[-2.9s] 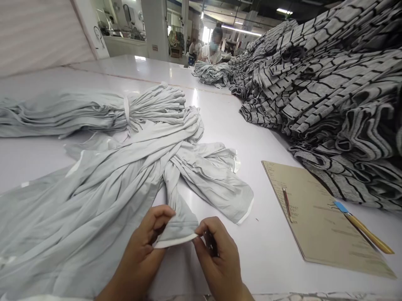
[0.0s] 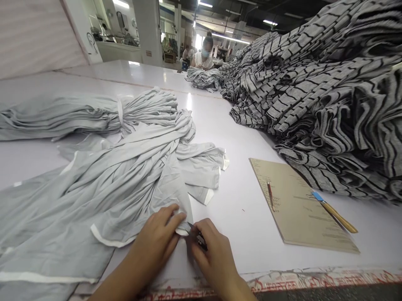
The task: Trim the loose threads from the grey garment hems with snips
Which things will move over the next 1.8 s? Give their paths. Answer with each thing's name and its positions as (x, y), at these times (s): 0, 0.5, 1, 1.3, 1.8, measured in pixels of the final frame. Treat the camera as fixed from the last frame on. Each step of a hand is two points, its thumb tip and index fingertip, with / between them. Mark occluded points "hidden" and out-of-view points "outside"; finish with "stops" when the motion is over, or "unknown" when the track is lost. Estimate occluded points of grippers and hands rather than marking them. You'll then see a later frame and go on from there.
dark thread snips: (197, 237) (194, 233) (188, 253) (191, 254) (190, 258)
light grey garment with white-trimmed hem: (171, 201) (167, 211) (165, 214) stops
left hand: (171, 231)/(185, 218) (178, 217)/(170, 244) (179, 228)/(167, 257) (178, 226)/(166, 257) (176, 228)/(161, 259)
right hand: (197, 239)/(192, 237) (188, 235)/(185, 232) (179, 259)/(185, 260) (181, 259)/(186, 262) (180, 261)/(185, 265)

